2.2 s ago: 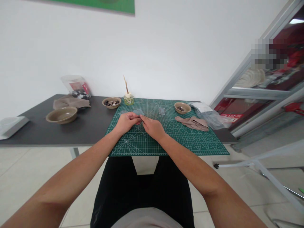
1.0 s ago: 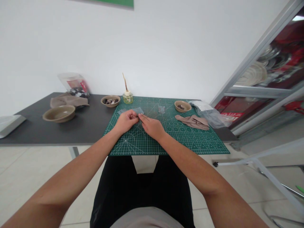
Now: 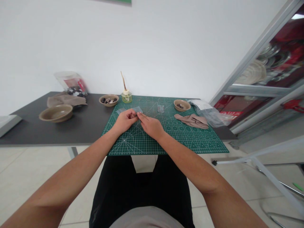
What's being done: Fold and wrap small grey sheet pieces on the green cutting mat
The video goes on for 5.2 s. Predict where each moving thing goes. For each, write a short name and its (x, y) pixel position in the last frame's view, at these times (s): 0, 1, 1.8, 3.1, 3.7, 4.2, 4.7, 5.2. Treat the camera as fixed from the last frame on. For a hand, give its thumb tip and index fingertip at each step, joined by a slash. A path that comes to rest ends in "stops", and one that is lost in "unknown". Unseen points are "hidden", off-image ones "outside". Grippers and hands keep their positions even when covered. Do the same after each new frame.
grey-brown sandpaper sheet: (139, 118) (139, 117) (144, 118) (147, 119) stops
right hand: (142, 122)/(137, 113) (142, 121)/(138, 113) (144, 119)/(140, 113) (141, 120)/(142, 119) stops

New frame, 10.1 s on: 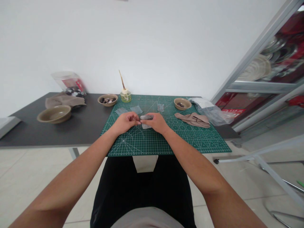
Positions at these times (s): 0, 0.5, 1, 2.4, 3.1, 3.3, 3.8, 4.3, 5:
grey-brown sandpaper sheet: (146, 120) (147, 120) (148, 118) (144, 117) (144, 116) (142, 117) (138, 115) stops
left hand: (141, 123)/(138, 121) (141, 123)/(138, 122) (139, 118)/(138, 117) (141, 120)/(137, 118) (141, 118)/(138, 115) (140, 118)/(137, 117) (139, 119)/(135, 118) stops
right hand: (141, 121)/(143, 121) (140, 121)/(142, 121) (143, 116)/(145, 117) (142, 119)/(136, 116) (145, 116)/(140, 114) (144, 118)/(138, 115) (141, 121)/(134, 114) stops

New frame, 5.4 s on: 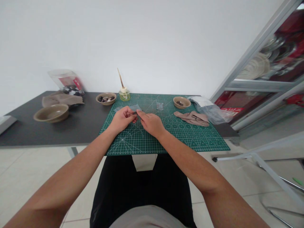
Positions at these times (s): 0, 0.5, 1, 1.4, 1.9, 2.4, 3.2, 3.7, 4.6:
grey-brown sandpaper sheet: (138, 113) (139, 116) (141, 115) (137, 113) (137, 114) (137, 113) (137, 113) (143, 116) (140, 124)
left hand: (137, 116)/(132, 115) (137, 115)/(131, 113) (139, 118)/(135, 117) (136, 118)/(135, 116) (137, 117)/(135, 117) (136, 116)/(133, 114) (137, 116)/(132, 114) (136, 115)/(134, 113) (138, 120)/(138, 118)
right hand: (141, 119)/(136, 111) (142, 118)/(138, 111) (142, 116)/(140, 110) (141, 120)/(134, 112) (141, 119)/(135, 112) (142, 119)/(136, 110) (141, 119)/(135, 110) (144, 115)/(145, 107) (139, 121)/(138, 118)

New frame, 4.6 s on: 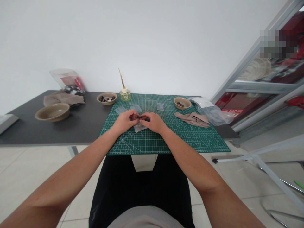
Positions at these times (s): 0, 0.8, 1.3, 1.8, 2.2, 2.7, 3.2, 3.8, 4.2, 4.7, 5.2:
left hand: (138, 120)/(138, 118) (142, 127)/(140, 122) (141, 124)/(142, 121) (141, 126)/(140, 121) stops
right hand: (140, 121)/(139, 119) (141, 125)/(141, 122) (142, 124)/(142, 121) (141, 124)/(143, 123) (143, 123)/(145, 122) (142, 126)/(145, 124) (140, 126)/(144, 124) (142, 126)/(145, 124) (141, 125)/(143, 124) (142, 122)/(145, 121) (143, 125)/(145, 124)

